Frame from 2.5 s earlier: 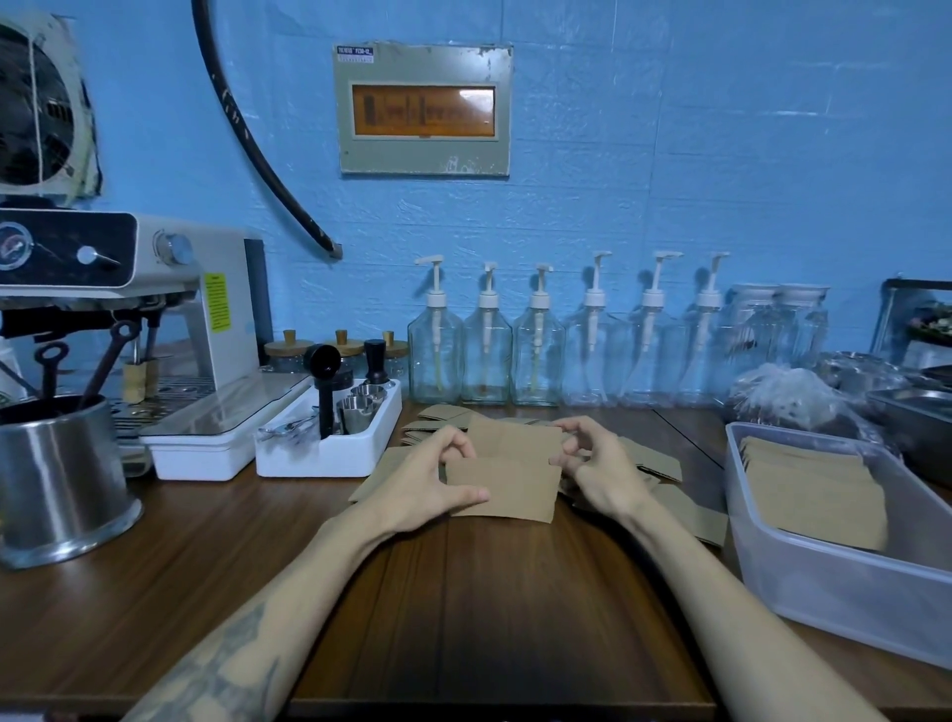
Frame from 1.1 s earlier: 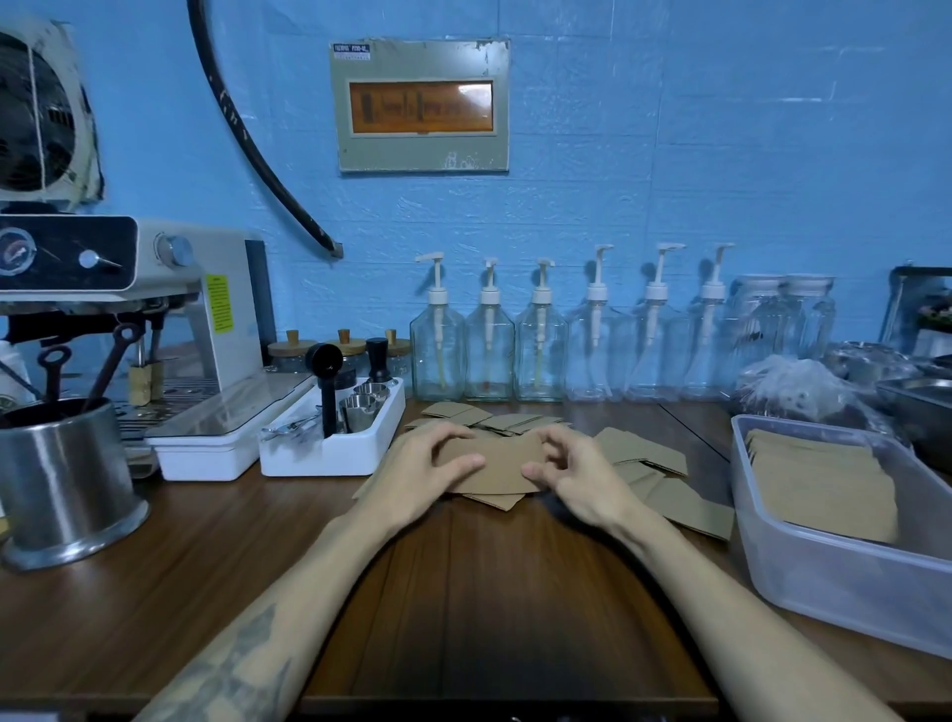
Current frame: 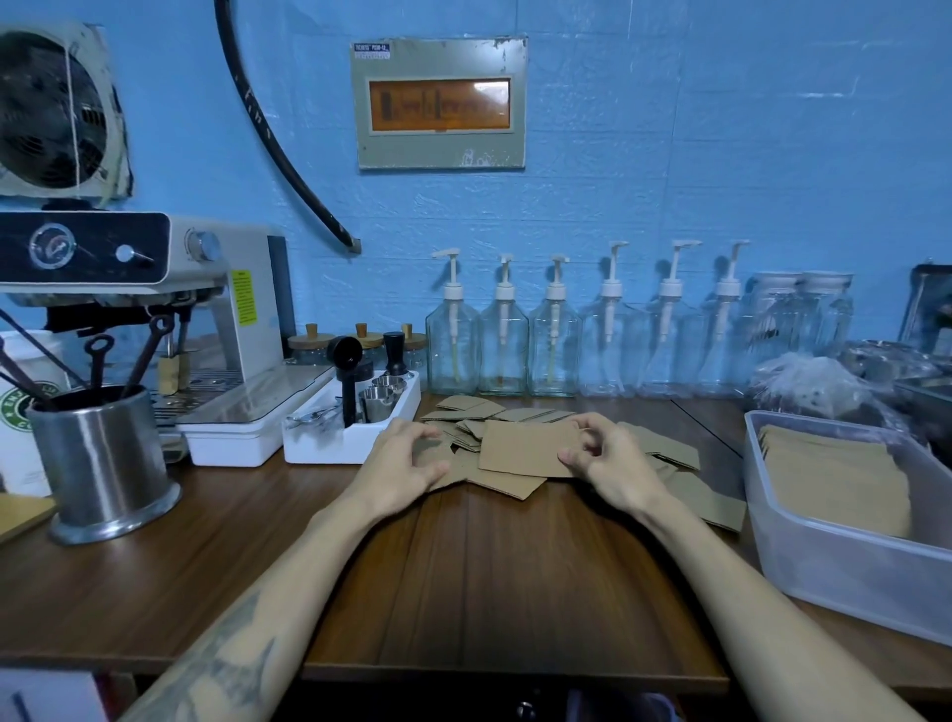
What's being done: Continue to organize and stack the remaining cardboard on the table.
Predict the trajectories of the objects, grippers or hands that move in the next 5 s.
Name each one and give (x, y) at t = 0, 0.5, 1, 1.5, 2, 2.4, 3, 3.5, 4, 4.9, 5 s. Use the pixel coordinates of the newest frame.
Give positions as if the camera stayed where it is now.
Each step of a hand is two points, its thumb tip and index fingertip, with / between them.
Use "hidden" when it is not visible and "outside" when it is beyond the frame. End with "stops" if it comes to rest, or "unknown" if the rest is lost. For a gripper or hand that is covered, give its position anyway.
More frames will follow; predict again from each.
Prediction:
stack of brown cardboard sleeves: (530, 448) (529, 449) (530, 448) (531, 447) (523, 449) (511, 461) (527, 450) (528, 450) (527, 450) (520, 452) (511, 457)
brown cardboard sleeve: (436, 459) (443, 451) (442, 474) (450, 471) (505, 456) (509, 462) hidden hidden hidden hidden hidden
brown cardboard sleeve: hidden hidden hidden hidden hidden hidden (433, 451) (438, 464) (429, 470) (500, 461) (502, 459)
left hand: (449, 458)/(442, 433) (468, 455)/(439, 431) (471, 481)/(444, 431) (441, 420)/(442, 420) (478, 443)/(459, 441) (486, 453)/(482, 424) (434, 452)/(422, 441) (463, 483)/(441, 435) (439, 435)/(434, 416) (469, 461)/(457, 430) (478, 464)/(466, 415)
right hand: (562, 451)/(563, 426) (563, 451)/(563, 427) (562, 449)/(562, 431) (563, 453)/(565, 428) (574, 474)/(539, 428) (539, 474)/(530, 434) (557, 457)/(550, 424) (558, 458)/(551, 425) (558, 458)/(552, 426) (564, 468)/(543, 432) (573, 472)/(538, 432)

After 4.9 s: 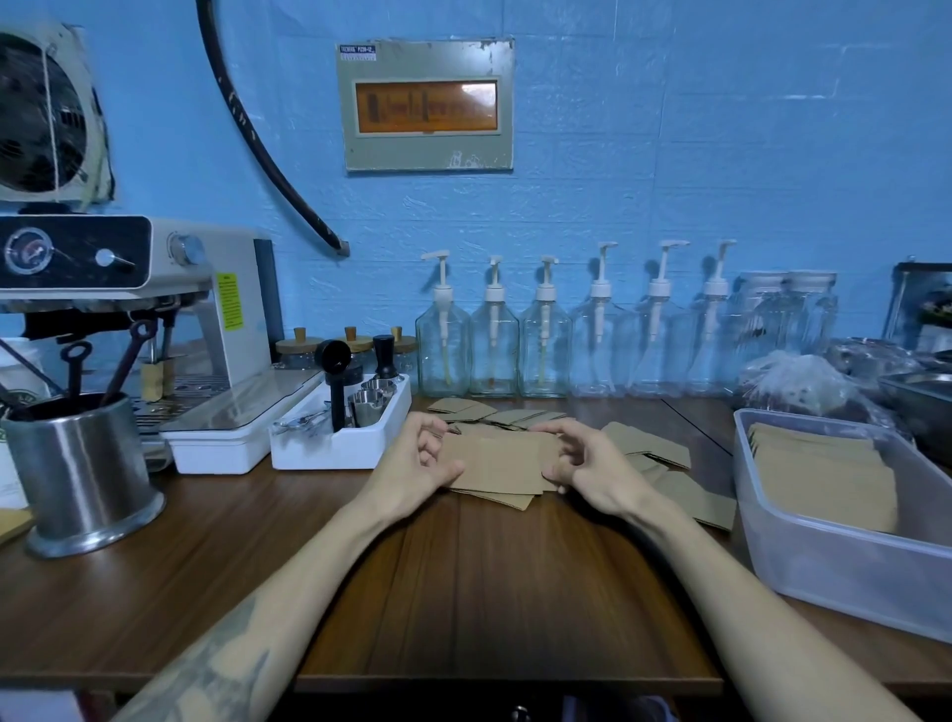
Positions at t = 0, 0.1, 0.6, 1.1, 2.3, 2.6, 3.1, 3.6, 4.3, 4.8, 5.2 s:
stack of brown cardboard sleeves: (512, 454) (502, 459) (497, 464) (532, 444) (543, 451) (533, 458) (505, 457) (492, 470) (510, 449) (521, 448) (521, 448)
brown cardboard sleeve: hidden hidden hidden (452, 448) (482, 449) (470, 453) (488, 472) (492, 472) hidden hidden hidden
left hand: (460, 464)/(448, 432) (469, 467)/(457, 417) (479, 469)/(476, 435) (476, 470)/(471, 448) (461, 442)/(442, 415) (473, 448)/(467, 422) (479, 472)/(464, 406) (488, 474)/(473, 443) (465, 459)/(452, 420) (445, 470)/(435, 460) (433, 477)/(438, 462)
right hand: (556, 469)/(534, 433) (565, 473)/(529, 434) (523, 467)/(511, 433) (560, 448)/(553, 418) (549, 457)/(545, 423) (549, 470)/(535, 429) (555, 477)/(523, 430) (511, 467)/(501, 424) (538, 456)/(531, 424) (549, 454)/(543, 421) (548, 455)/(544, 422)

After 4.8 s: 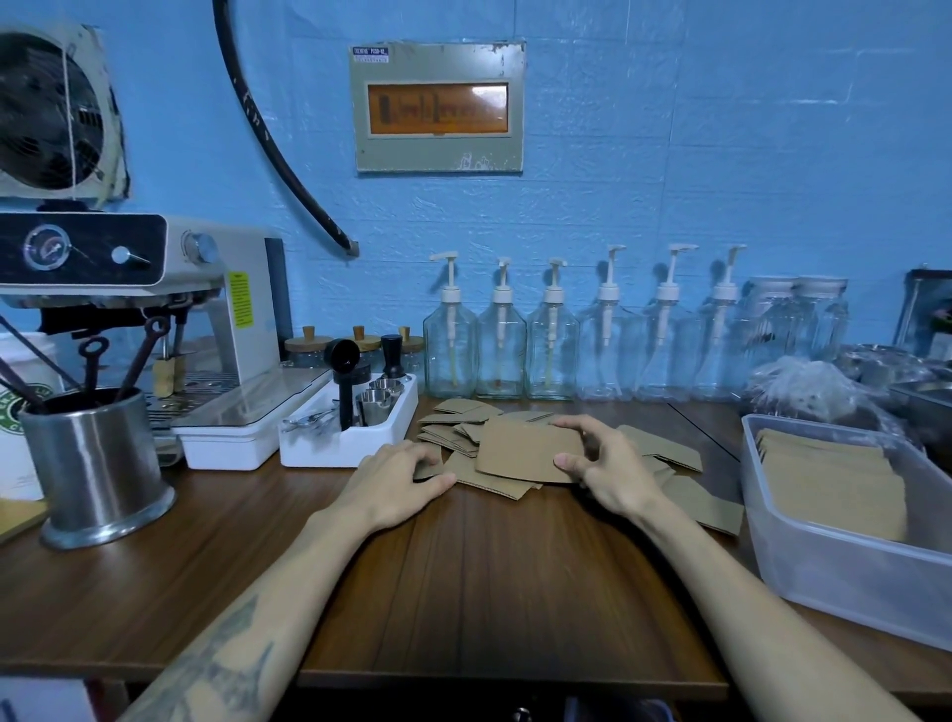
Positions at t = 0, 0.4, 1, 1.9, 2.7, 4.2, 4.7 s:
stack of brown cardboard sleeves: (528, 450) (528, 450) (527, 450) (535, 451) (499, 470) (437, 447) (427, 461)
brown cardboard sleeve: (434, 470) (443, 471) (428, 455) (480, 459) (499, 471) hidden hidden
left hand: (452, 470)/(442, 460) (440, 477)/(445, 462) (433, 453)/(447, 449) (444, 443)/(447, 425) (494, 477)/(488, 435) (425, 456)/(418, 423) (414, 469)/(410, 438)
right hand: (555, 456)/(550, 423) (554, 457)/(551, 424) (554, 456)/(549, 423) (551, 462)/(544, 427) (516, 483)/(516, 429) (501, 478)/(497, 464) (507, 491)/(510, 443)

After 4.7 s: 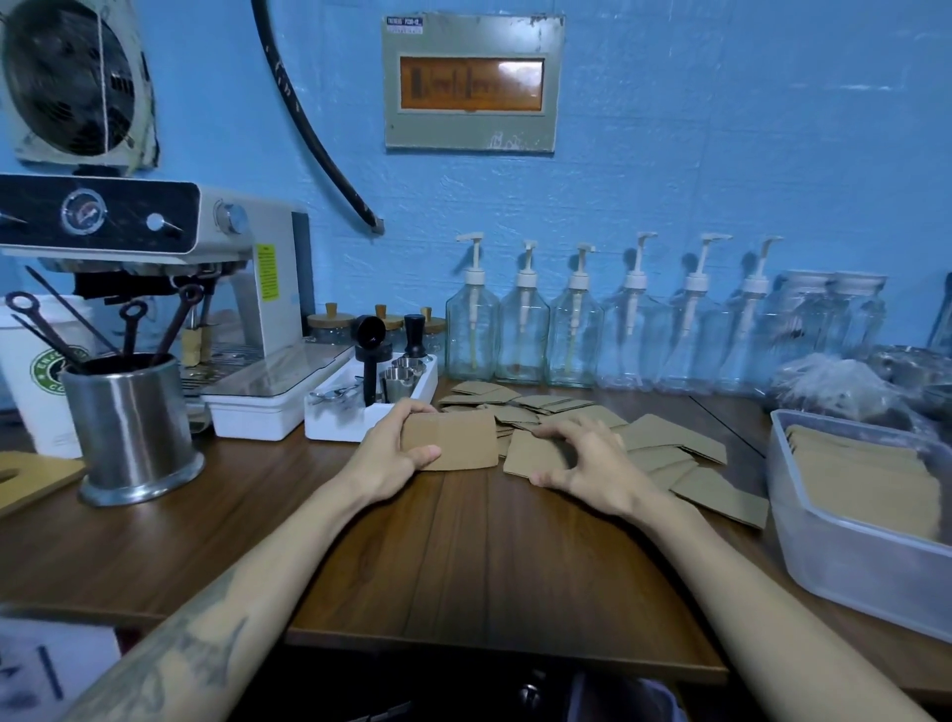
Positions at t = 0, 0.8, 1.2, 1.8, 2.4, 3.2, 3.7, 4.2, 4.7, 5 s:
stack of brown cardboard sleeves: (451, 441) (470, 445) (492, 452) (495, 454) (496, 453) (492, 448) (487, 450) (487, 446) (471, 450) (487, 448)
brown cardboard sleeve: (533, 456) (551, 432) (509, 451) hidden hidden hidden hidden hidden hidden hidden
brown cardboard sleeve: hidden hidden hidden hidden hidden (563, 424) (556, 440) (565, 425) (523, 433) (489, 451)
left hand: (437, 448)/(434, 417) (462, 467)/(473, 413) (484, 463)/(481, 417) (482, 456)/(476, 423) (483, 463)/(490, 421) (478, 458)/(476, 422) (470, 459)/(469, 421) (469, 461)/(473, 411) (488, 486)/(481, 413) (476, 458)/(481, 417)
right hand: (529, 473)/(533, 427) (560, 424)/(576, 380) (525, 462)/(549, 474) (522, 459)/(512, 420) (525, 458)/(514, 413) (550, 436)/(573, 412) (572, 440)/(551, 405) (565, 413)/(557, 408) (544, 431)/(540, 403) (511, 453)/(520, 398)

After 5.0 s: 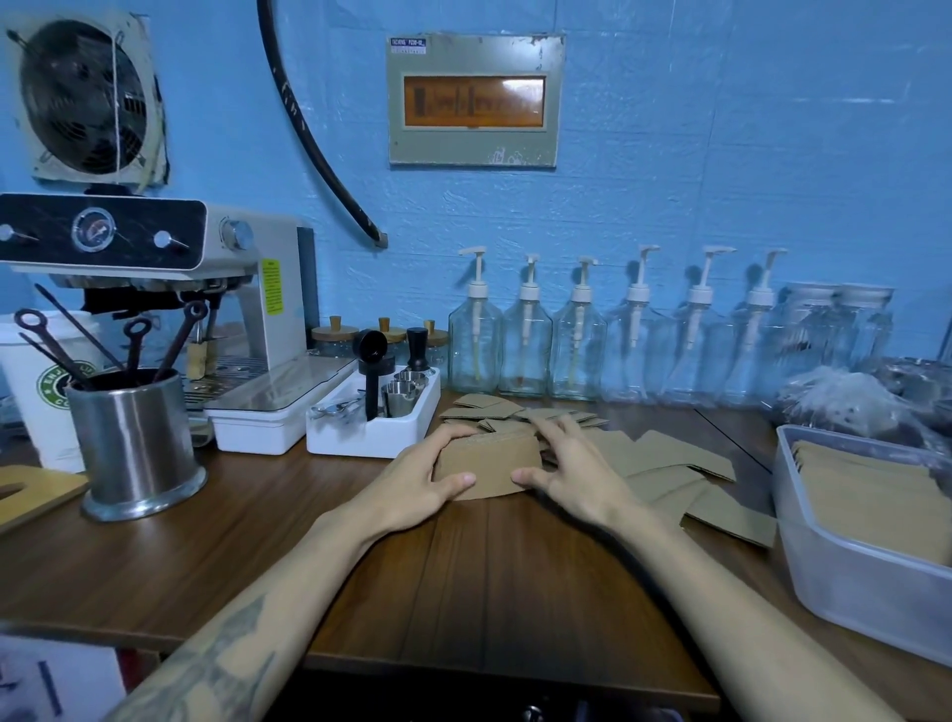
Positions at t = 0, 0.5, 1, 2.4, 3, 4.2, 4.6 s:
stack of brown cardboard sleeves: (488, 463) (485, 467) (491, 466) (488, 462) (474, 463) (481, 466) (510, 474)
brown cardboard sleeve: hidden hidden hidden (559, 442) (522, 457) (482, 469) hidden
left hand: (477, 474)/(481, 431) (483, 474)/(478, 442) (477, 470)/(473, 441) (474, 474)/(479, 424) (496, 494)/(479, 428) (479, 471)/(481, 435) (495, 479)/(494, 441)
right hand: (512, 468)/(522, 412) (509, 467)/(499, 429) (546, 437)/(539, 432) (550, 429)/(546, 427) (511, 435)/(501, 421) (510, 459)/(492, 417) (622, 464)/(606, 433)

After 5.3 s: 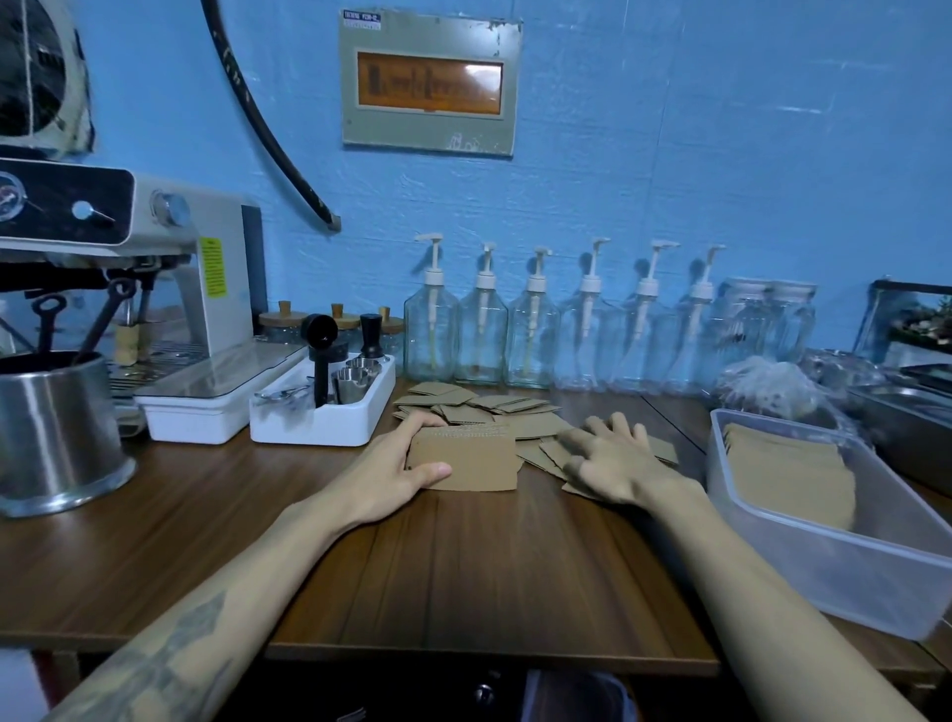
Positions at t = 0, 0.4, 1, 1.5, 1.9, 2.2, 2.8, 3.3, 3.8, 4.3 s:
brown cardboard sleeve: (562, 453) (563, 450) (552, 436) (468, 459) hidden hidden hidden hidden hidden hidden
brown cardboard sleeve: hidden hidden hidden hidden hidden hidden (575, 475) (575, 475) (558, 443) (501, 449)
left hand: (451, 464)/(448, 425) (449, 466)/(452, 419) (445, 454)/(450, 421) (453, 467)/(452, 421) (453, 466)/(452, 426) (449, 465)/(449, 427) (447, 464)/(449, 423) (448, 473)/(454, 411) (449, 470)/(454, 414) (462, 492)/(455, 414)
right hand: (569, 459)/(558, 437) (549, 463)/(547, 415) (563, 398)/(571, 365) (500, 458)/(513, 414) (487, 454)/(476, 410) (510, 443)/(500, 411) (582, 483)/(566, 448) (569, 475)/(567, 453) (555, 419)/(550, 402) (526, 451)/(528, 422)

